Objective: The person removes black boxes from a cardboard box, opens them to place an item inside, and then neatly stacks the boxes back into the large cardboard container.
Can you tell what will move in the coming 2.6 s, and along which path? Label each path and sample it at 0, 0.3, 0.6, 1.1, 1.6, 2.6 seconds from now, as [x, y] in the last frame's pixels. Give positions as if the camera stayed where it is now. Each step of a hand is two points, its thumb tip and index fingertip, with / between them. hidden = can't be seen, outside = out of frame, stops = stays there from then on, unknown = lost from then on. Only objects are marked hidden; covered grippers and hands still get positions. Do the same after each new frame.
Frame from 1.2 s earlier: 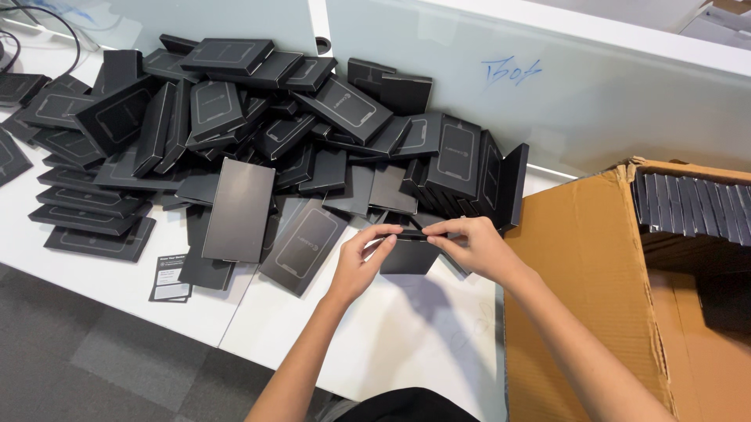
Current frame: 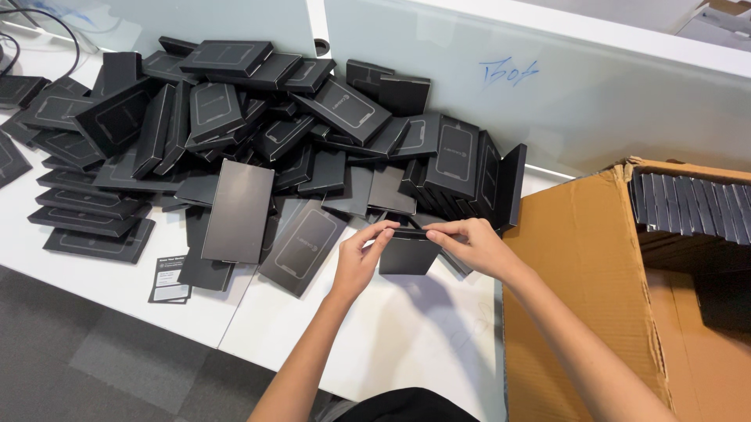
left hand: [390, 232]/[397, 225] [390, 233]/[396, 225] [391, 235]/[397, 226] [394, 238]/[399, 226] [391, 235]/[396, 227] [406, 235]/[399, 232]

